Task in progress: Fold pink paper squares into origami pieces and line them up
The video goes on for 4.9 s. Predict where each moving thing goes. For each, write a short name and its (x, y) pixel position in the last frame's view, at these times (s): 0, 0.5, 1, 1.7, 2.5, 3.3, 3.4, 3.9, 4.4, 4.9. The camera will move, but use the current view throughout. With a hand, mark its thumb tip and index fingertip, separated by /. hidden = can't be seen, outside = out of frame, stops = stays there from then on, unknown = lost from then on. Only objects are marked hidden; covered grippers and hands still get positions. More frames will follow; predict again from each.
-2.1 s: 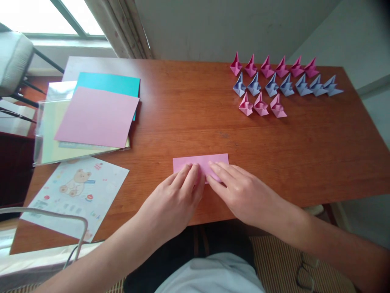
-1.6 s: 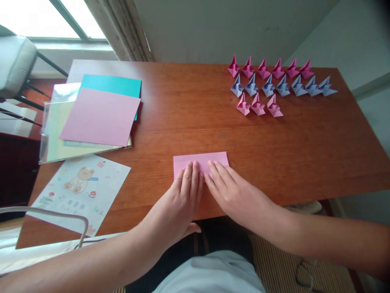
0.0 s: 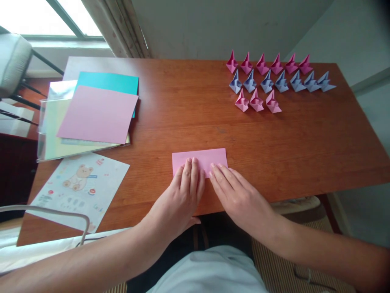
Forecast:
folded pink paper sheet: (200, 163) (199, 165) (199, 164) (199, 164) (200, 163) (201, 161) (200, 160) (204, 152) (203, 158) (215, 178)
left hand: (198, 220)/(205, 171) (186, 216)/(194, 177) (201, 222)/(187, 182) (206, 217)/(197, 180) (201, 214)/(190, 179) (189, 205)/(184, 177) (187, 202)/(185, 177) (183, 196)/(189, 174) (197, 175)/(201, 167) (199, 181)/(201, 185)
right hand: (222, 194)/(209, 173) (224, 193)/(210, 174) (217, 194)/(202, 177) (235, 194)/(222, 176) (234, 191)/(222, 177) (228, 175)/(222, 175) (227, 176)/(223, 179) (227, 175)/(221, 181) (218, 179)/(216, 188) (213, 172)/(215, 163)

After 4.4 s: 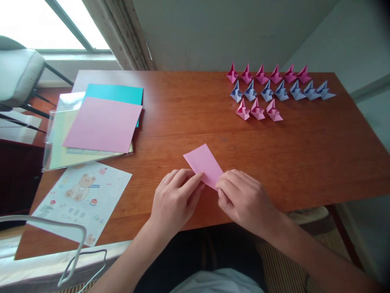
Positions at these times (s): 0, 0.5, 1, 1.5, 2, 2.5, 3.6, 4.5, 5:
folded pink paper sheet: (206, 167) (219, 189) (221, 199) (217, 209) (206, 215) (211, 211) (208, 203) (209, 222) (197, 221)
left hand: (200, 184)/(205, 176) (202, 191)/(205, 196) (202, 192)/(205, 195) (199, 190)/(199, 201) (193, 183)/(199, 195) (196, 183)/(199, 196) (195, 180)/(200, 190) (191, 185)/(187, 203) (185, 190)/(181, 204)
right hand: (222, 189)/(220, 198) (218, 183)/(219, 173) (227, 176)/(212, 173) (214, 179)/(210, 179) (207, 182)/(209, 186) (209, 181)/(209, 181) (210, 175)/(207, 169) (214, 189)/(211, 195) (210, 187)/(207, 193)

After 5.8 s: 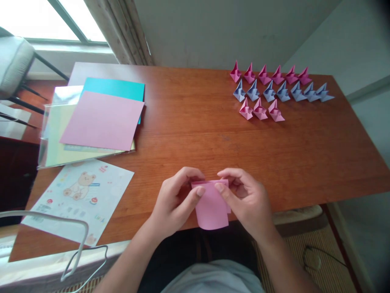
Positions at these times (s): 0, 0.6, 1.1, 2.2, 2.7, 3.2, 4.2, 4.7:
folded pink paper sheet: (211, 205) (209, 197) (212, 172) (217, 197) (217, 196) (217, 196) (220, 194) (220, 191)
left hand: (204, 187)/(204, 183) (205, 186)/(202, 174) (208, 191)/(215, 171) (212, 180)/(210, 183) (212, 180)/(211, 184) (211, 180)/(211, 183) (211, 184)/(211, 192) (208, 183)/(208, 191)
right hand: (216, 185)/(217, 177) (218, 188)/(218, 178) (216, 191)/(210, 171) (221, 180)/(222, 188) (221, 180)/(222, 188) (222, 179)/(222, 188) (225, 179)/(224, 181) (230, 173)/(227, 177)

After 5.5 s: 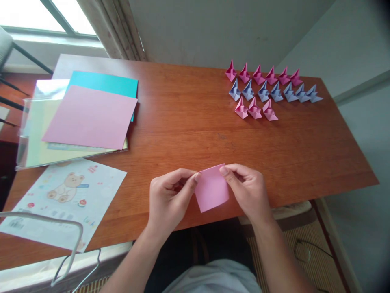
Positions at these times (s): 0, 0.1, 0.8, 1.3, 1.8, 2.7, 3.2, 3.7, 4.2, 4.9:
folded pink paper sheet: (211, 188) (210, 185) (206, 179) (215, 186) (210, 180) (214, 176) (213, 174) (211, 179) (210, 179) (213, 183)
left hand: (201, 176)/(200, 184) (199, 175)/(199, 181) (195, 169)/(195, 174) (205, 176)/(202, 184) (199, 172)/(199, 177) (197, 171)/(200, 178) (197, 170)/(199, 178) (202, 176)/(202, 183) (206, 182)/(203, 190) (198, 176)/(199, 188)
right hand: (220, 171)/(217, 178) (219, 173)/(217, 182) (220, 181)/(220, 187) (221, 166)/(218, 176) (221, 168)/(217, 178) (228, 169)/(226, 175) (231, 167)/(226, 171) (210, 181)/(203, 167) (214, 182)/(206, 173) (233, 165)/(226, 164)

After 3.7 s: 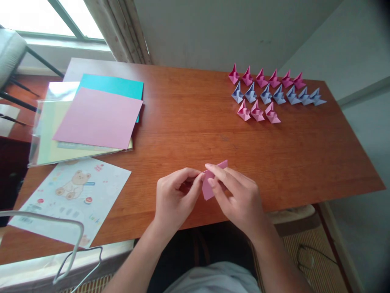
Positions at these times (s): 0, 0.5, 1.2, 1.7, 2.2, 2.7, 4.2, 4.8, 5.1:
folded pink paper sheet: (213, 179) (211, 179) (215, 184) (216, 194) (215, 193) (211, 182) (204, 202) (211, 179) (211, 179)
left hand: (204, 176)/(204, 183) (208, 182)/(205, 190) (200, 176)/(201, 188) (211, 182)/(210, 190) (209, 181)/(207, 189) (199, 173)/(199, 180) (202, 178)/(203, 180) (199, 179)/(203, 170) (197, 183)/(205, 169)
right hand: (212, 181)/(205, 167) (216, 182)/(208, 173) (235, 165)/(227, 165) (222, 174)/(221, 183) (216, 174)/(231, 191) (234, 170)/(239, 188) (192, 237)/(202, 180) (226, 167)/(224, 165) (229, 169)/(225, 160)

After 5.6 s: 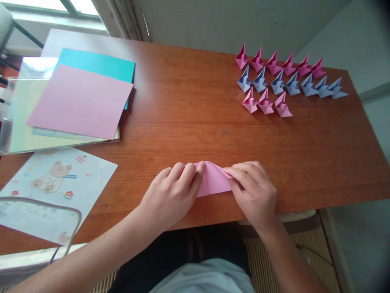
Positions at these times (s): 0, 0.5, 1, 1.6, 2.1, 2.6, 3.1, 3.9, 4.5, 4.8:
left hand: (193, 179)/(203, 166) (193, 180)/(201, 164) (194, 180)/(202, 164) (194, 180)/(201, 163) (193, 180)/(202, 163) (193, 179)/(201, 163) (192, 179)/(201, 163) (199, 192)/(208, 178) (203, 205)/(208, 179) (203, 206)/(209, 182)
right hand: (231, 174)/(222, 171) (224, 193)/(213, 191) stops

